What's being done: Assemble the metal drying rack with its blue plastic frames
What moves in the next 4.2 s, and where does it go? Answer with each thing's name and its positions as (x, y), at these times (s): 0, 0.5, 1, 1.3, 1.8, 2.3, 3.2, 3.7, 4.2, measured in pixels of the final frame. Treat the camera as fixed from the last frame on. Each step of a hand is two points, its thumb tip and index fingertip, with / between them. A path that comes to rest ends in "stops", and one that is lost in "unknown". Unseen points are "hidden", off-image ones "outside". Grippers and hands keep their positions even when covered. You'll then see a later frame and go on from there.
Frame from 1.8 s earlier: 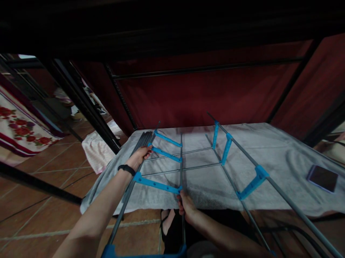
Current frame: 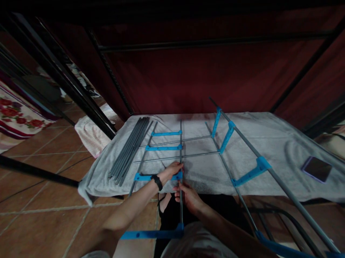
rack side frame with blue plastic brackets: (160, 171) (160, 170) (160, 171) (160, 171) (160, 173) (162, 172) (162, 168) (162, 167) (141, 161)
left hand: (186, 164)/(183, 169) (185, 161)/(184, 165) (185, 161)/(184, 165) (185, 160)/(183, 165) (185, 162)/(183, 166) (186, 163)/(185, 166) (148, 158)/(147, 157) (149, 165)/(146, 168) (126, 149)/(123, 153)
right hand: (179, 183)/(178, 184) (180, 182)/(178, 182) (179, 182)/(178, 183) (180, 182)/(179, 183) (181, 182)/(180, 185) (183, 183)/(180, 183) (181, 166)/(182, 172) (180, 162)/(182, 169) (177, 160)/(175, 162)

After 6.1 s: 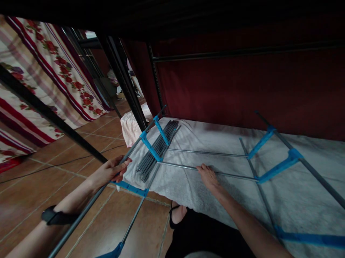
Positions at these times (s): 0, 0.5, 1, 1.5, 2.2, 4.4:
rack side frame with blue plastic brackets: (136, 179) (133, 181) (130, 183) (134, 186) (138, 187) hidden
left hand: (133, 163)/(130, 162) (131, 165)/(130, 164) (127, 168)/(127, 165) (133, 168)/(133, 167) (141, 171)/(141, 168) unknown
right hand: (202, 172)/(197, 170) (203, 172)/(198, 171) (204, 173)/(198, 172) (205, 174)/(200, 173) (206, 174)/(199, 172) (193, 161)/(190, 158)

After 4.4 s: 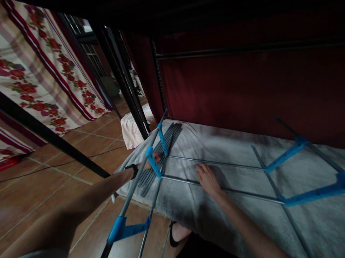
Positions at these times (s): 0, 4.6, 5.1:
rack side frame with blue plastic brackets: hidden (151, 189) (166, 172)
rack side frame with blue brackets and two crossbars: (325, 233) outside outside
right hand: (199, 173)/(195, 168) (294, 197)/(296, 200) (307, 192)/(312, 197)

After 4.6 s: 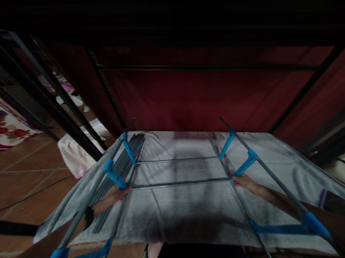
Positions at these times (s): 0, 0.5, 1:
rack side frame with blue plastic brackets: (101, 222) (125, 193) (124, 193)
rack side frame with blue brackets and two crossbars: (268, 209) (272, 197) (269, 196)
left hand: (138, 193)/(130, 194) (151, 169)/(144, 171) (151, 168)/(145, 169)
right hand: (230, 177)/(232, 178) (237, 170)/(240, 172) (234, 170)/(237, 172)

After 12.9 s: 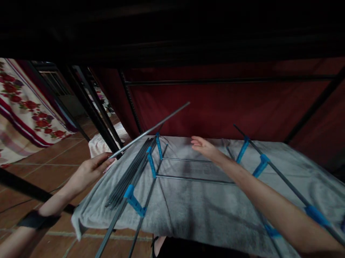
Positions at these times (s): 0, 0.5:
gray metal rod: (143, 135) (162, 155)
left hand: (115, 162)/(115, 159) (154, 159)/(157, 155)
right hand: (193, 147)/(193, 139) (216, 154)/(217, 154)

